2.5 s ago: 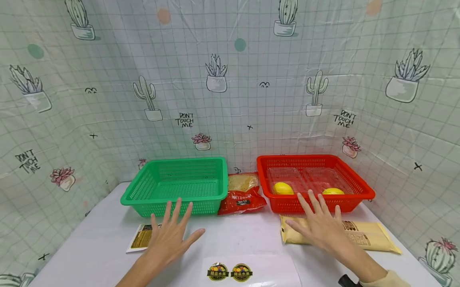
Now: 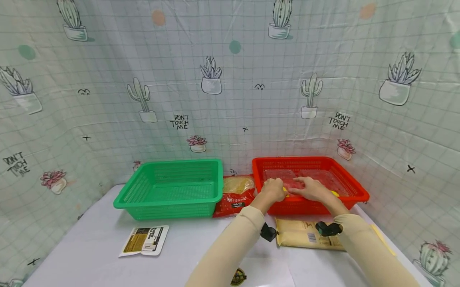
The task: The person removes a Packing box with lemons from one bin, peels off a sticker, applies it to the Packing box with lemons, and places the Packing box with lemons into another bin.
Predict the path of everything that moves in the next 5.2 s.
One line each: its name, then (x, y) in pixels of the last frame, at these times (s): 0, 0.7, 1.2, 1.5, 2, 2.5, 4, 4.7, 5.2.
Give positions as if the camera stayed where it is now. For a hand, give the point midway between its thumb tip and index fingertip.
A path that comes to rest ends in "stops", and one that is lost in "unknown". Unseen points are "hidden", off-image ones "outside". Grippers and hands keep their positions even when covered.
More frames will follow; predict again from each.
clear plastic box with lemon: (283, 183) (285, 182) (287, 182) (286, 179) (284, 176) (281, 174) (261, 195) (251, 210) (244, 223)
left hand: (284, 191) (284, 191) (283, 185) (282, 179) (277, 171) (268, 165) (241, 193) (224, 201) (217, 205)
right hand: (291, 185) (292, 187) (294, 182) (295, 177) (295, 171) (293, 165) (273, 172) (274, 193) (273, 212)

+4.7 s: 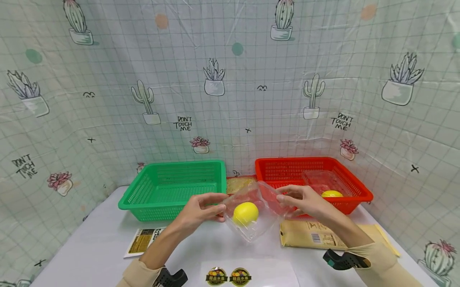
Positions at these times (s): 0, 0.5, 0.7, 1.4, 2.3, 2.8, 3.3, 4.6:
clear plastic box with lemon: (255, 210) (248, 223) (247, 226) (241, 230) stops
left hand: (228, 202) (221, 206) (220, 208) (218, 212) (216, 216) (210, 233) (210, 261) (224, 279)
right hand: (278, 194) (277, 212) (275, 217) (267, 227) (265, 227) (271, 247) (256, 270) (241, 277)

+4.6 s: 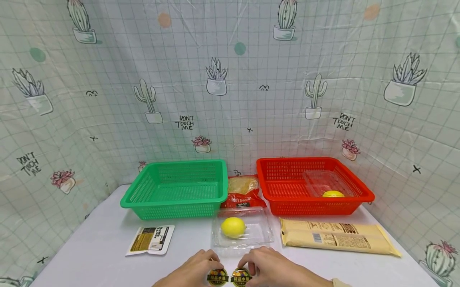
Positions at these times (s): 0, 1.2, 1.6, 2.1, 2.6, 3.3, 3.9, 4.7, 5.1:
round black and gold fruit sticker: (241, 277) (242, 275) (245, 263) (247, 244) (245, 229) (242, 215) (241, 211) (241, 219) (241, 220)
left hand: (225, 278) (225, 278) (227, 275) (232, 251) (238, 223) (240, 214) (238, 208) (240, 217) (241, 218)
right hand: (243, 276) (245, 264) (248, 255) (250, 237) (249, 224) (246, 210) (247, 210) (246, 216) (246, 216)

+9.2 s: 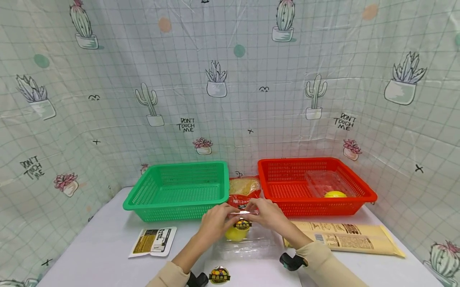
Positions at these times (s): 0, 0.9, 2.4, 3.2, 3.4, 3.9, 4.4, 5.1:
clear plastic box with lemon: (244, 234) (244, 234) (244, 232) (245, 229) (244, 226) (241, 211) (231, 199) (210, 186)
round black and gold fruit sticker: (243, 224) (243, 224) (243, 224) (243, 220) (243, 216) (238, 201) (226, 188) (209, 174)
left hand: (242, 214) (242, 220) (222, 215) (221, 213) (219, 210) (214, 199) (204, 191) (193, 181)
right hand: (246, 213) (245, 219) (268, 232) (272, 231) (274, 228) (272, 209) (258, 189) (239, 168)

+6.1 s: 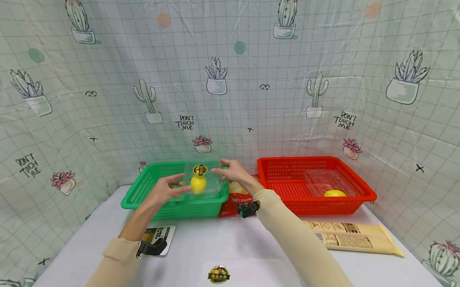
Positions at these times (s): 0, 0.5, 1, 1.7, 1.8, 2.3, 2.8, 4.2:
clear plastic box with lemon: (329, 183) (329, 183) (329, 183) (329, 183) (329, 183) (329, 183) (329, 183) (304, 185)
round black and gold fruit sticker: (201, 170) (201, 175) (201, 177) (202, 185) stops
left hand: (191, 179) (193, 186) (192, 189) (191, 193) (193, 192) (219, 186) (264, 197) (297, 194)
right hand: (218, 164) (218, 172) (217, 173) (219, 179) (220, 178) (250, 179) (299, 180) (316, 188)

